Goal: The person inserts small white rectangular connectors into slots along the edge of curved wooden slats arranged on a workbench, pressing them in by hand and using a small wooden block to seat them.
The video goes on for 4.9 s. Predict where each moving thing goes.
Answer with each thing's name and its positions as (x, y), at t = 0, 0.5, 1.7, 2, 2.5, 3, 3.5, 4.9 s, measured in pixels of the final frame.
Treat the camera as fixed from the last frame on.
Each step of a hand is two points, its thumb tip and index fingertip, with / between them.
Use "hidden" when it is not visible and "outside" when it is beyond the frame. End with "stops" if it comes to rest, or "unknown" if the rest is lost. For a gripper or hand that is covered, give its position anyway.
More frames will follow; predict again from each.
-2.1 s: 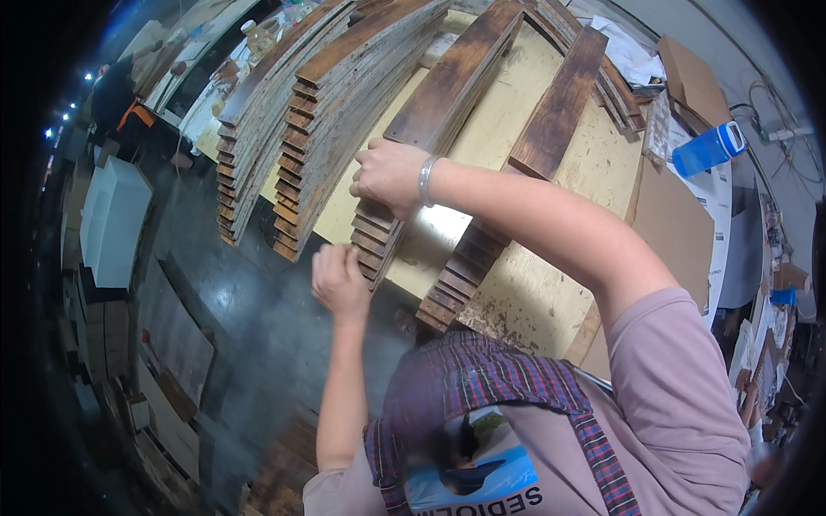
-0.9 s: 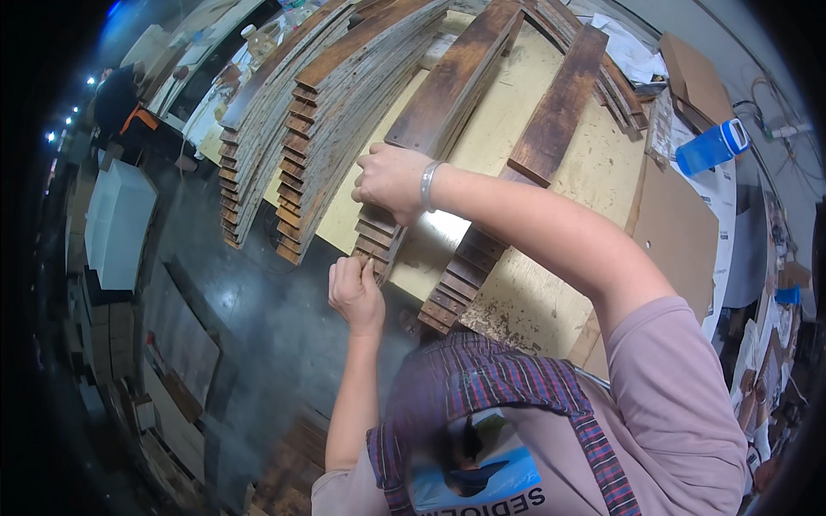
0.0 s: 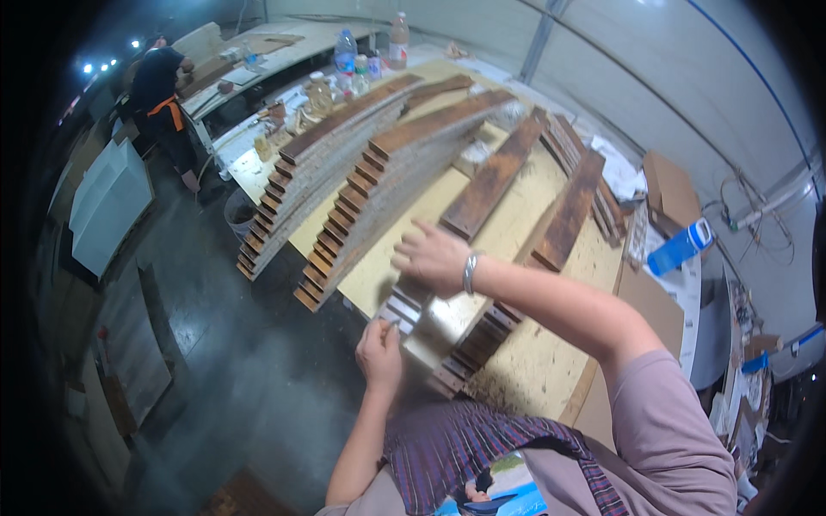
small folded sandpaper piece: (391, 325) (383, 324) (397, 322) (396, 324) (395, 328) (394, 332) (377, 314) (388, 344)
left hand: (392, 326)/(388, 329) (385, 331)/(382, 330) (399, 325)/(394, 329) (400, 330)/(396, 334) (384, 323)/(379, 331) (392, 331)/(388, 338) (377, 316)/(373, 324) (384, 343)/(380, 349)
right hand: (429, 283)/(402, 263) (415, 304)/(403, 299) (445, 288)/(402, 262) (430, 279)/(415, 269) (432, 277)/(415, 269) (434, 280)/(416, 271) (434, 279)/(416, 270) (428, 273)/(418, 265)

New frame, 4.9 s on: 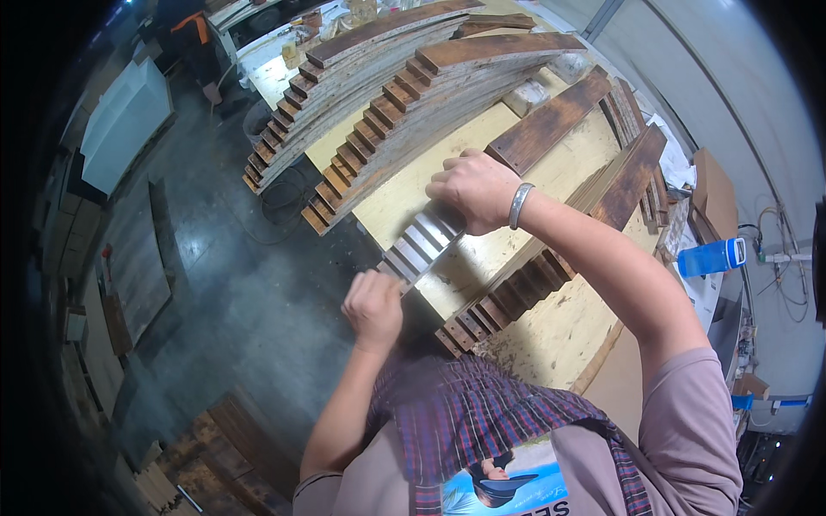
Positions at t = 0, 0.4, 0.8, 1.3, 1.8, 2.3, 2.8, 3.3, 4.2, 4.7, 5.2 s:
small folded sandpaper piece: (400, 284) (393, 272) (385, 260) (398, 291) (388, 281) (379, 271) (405, 294) (379, 293) (392, 301) (371, 280) (368, 284)
left hand: (396, 281)/(391, 287) (386, 262)/(383, 268) (388, 264)/(384, 271) (389, 283)/(384, 289) (390, 280)/(387, 287) (378, 273)/(375, 278) (401, 295)/(396, 301) (377, 293)/(373, 299) (389, 300)/(383, 307) (369, 281)/(364, 288) (390, 302)/(384, 308)
right hand: (460, 211)/(451, 199) (460, 211)/(452, 199) (461, 212)/(452, 200) (467, 211)/(448, 197) (470, 210)/(450, 197) (460, 208)/(450, 196) (461, 210)/(450, 196) (473, 215)/(444, 189) (416, 269)/(402, 256) stops

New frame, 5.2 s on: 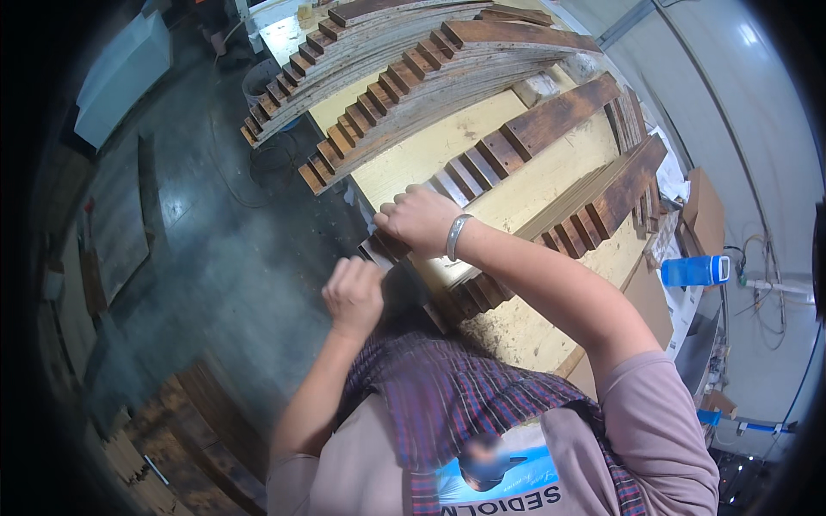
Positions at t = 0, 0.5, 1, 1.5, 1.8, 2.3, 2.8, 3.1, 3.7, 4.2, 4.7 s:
small folded sandpaper piece: (358, 251) (355, 255) (344, 253) (367, 278) (382, 294) (351, 256) (351, 253) (354, 249) (343, 245) (363, 269) (347, 250)
left hand: (379, 270)/(373, 276) (365, 254)/(356, 259) (346, 253)/(346, 261) (363, 276)/(358, 280) (378, 298)/(374, 299) (366, 251)/(366, 254) (373, 242)/(371, 245) (374, 245)/(371, 251) (343, 249)/(351, 250) (360, 268)/(356, 273) (346, 254)/(343, 261)
right hand: (410, 239)/(397, 224) (410, 238)/(395, 224) (408, 239)/(395, 224) (410, 237)/(396, 224) (413, 244)/(391, 223) (391, 264)/(378, 240) (396, 260)/(383, 238) (392, 257)/(374, 225) (469, 122)/(495, 132) stops

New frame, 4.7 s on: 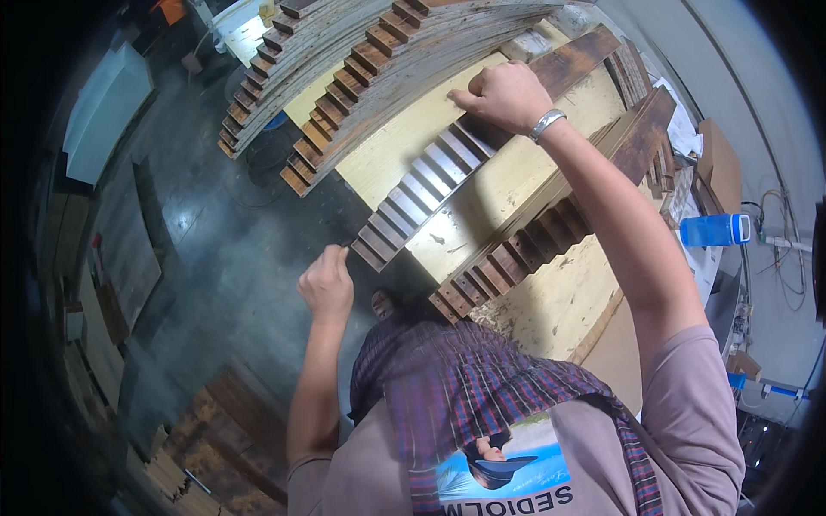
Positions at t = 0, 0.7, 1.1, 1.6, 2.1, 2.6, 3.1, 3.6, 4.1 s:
small folded sandpaper piece: (346, 248) (354, 260) (389, 286) (353, 259) (334, 236) (353, 230) (362, 225) (372, 234) (355, 224)
left hand: (345, 252)/(343, 260) (350, 263)/(346, 269) (387, 284)/(385, 291) (376, 258)/(367, 260) (360, 232)/(345, 230) (371, 219)/(366, 225) (359, 227)/(357, 230) (373, 234)/(362, 245) (356, 221)/(345, 230)

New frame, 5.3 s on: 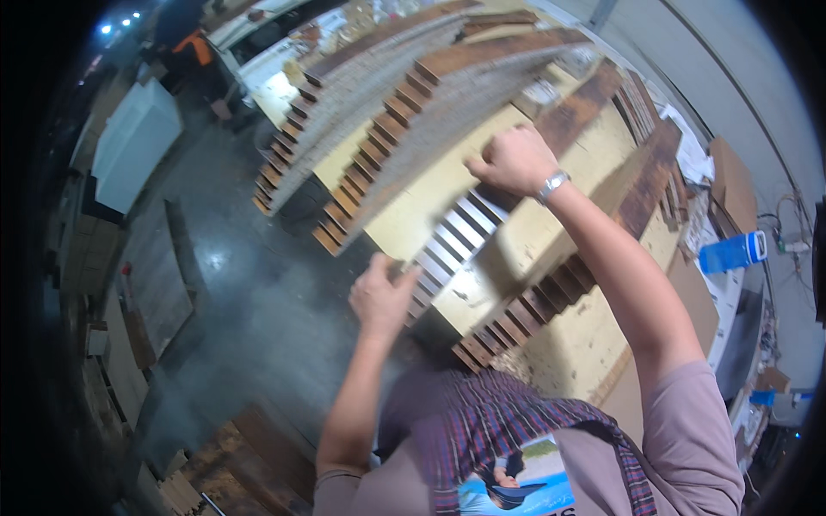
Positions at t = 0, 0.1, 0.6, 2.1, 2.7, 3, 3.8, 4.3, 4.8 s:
left hand: (412, 268)/(395, 271) (412, 269)/(402, 271) (420, 267)/(407, 270) (414, 262)/(407, 270) (430, 259)/(423, 268) (435, 265)/(430, 273) (429, 255)/(423, 264) (424, 252)/(419, 262) (429, 263)/(424, 272)

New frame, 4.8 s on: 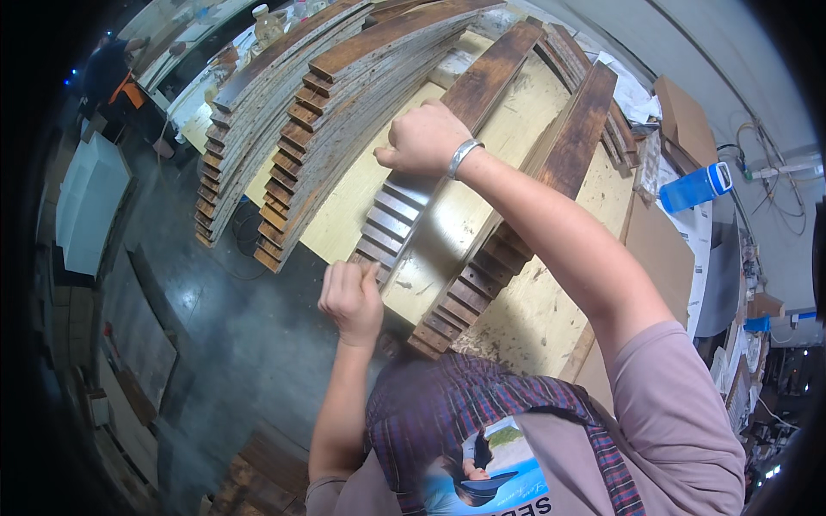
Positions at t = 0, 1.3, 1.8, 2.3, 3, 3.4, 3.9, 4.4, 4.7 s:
small folded sandpaper piece: hidden (349, 262) (347, 260) (353, 262) (376, 267) (371, 270) (368, 265) (345, 265) (328, 270)
left hand: (367, 260)/(363, 270) (371, 256)/(353, 265) (371, 255)/(355, 262) (353, 264)/(351, 261) (370, 265)/(365, 271) (364, 269)/(359, 271) (367, 268)/(361, 271) (373, 262)/(361, 261) (354, 267)/(342, 261)
right hand: (382, 150)/(415, 154) (380, 151)/(413, 153) (381, 150)/(413, 152) (376, 154)/(406, 154) (372, 156)/(394, 153) stops

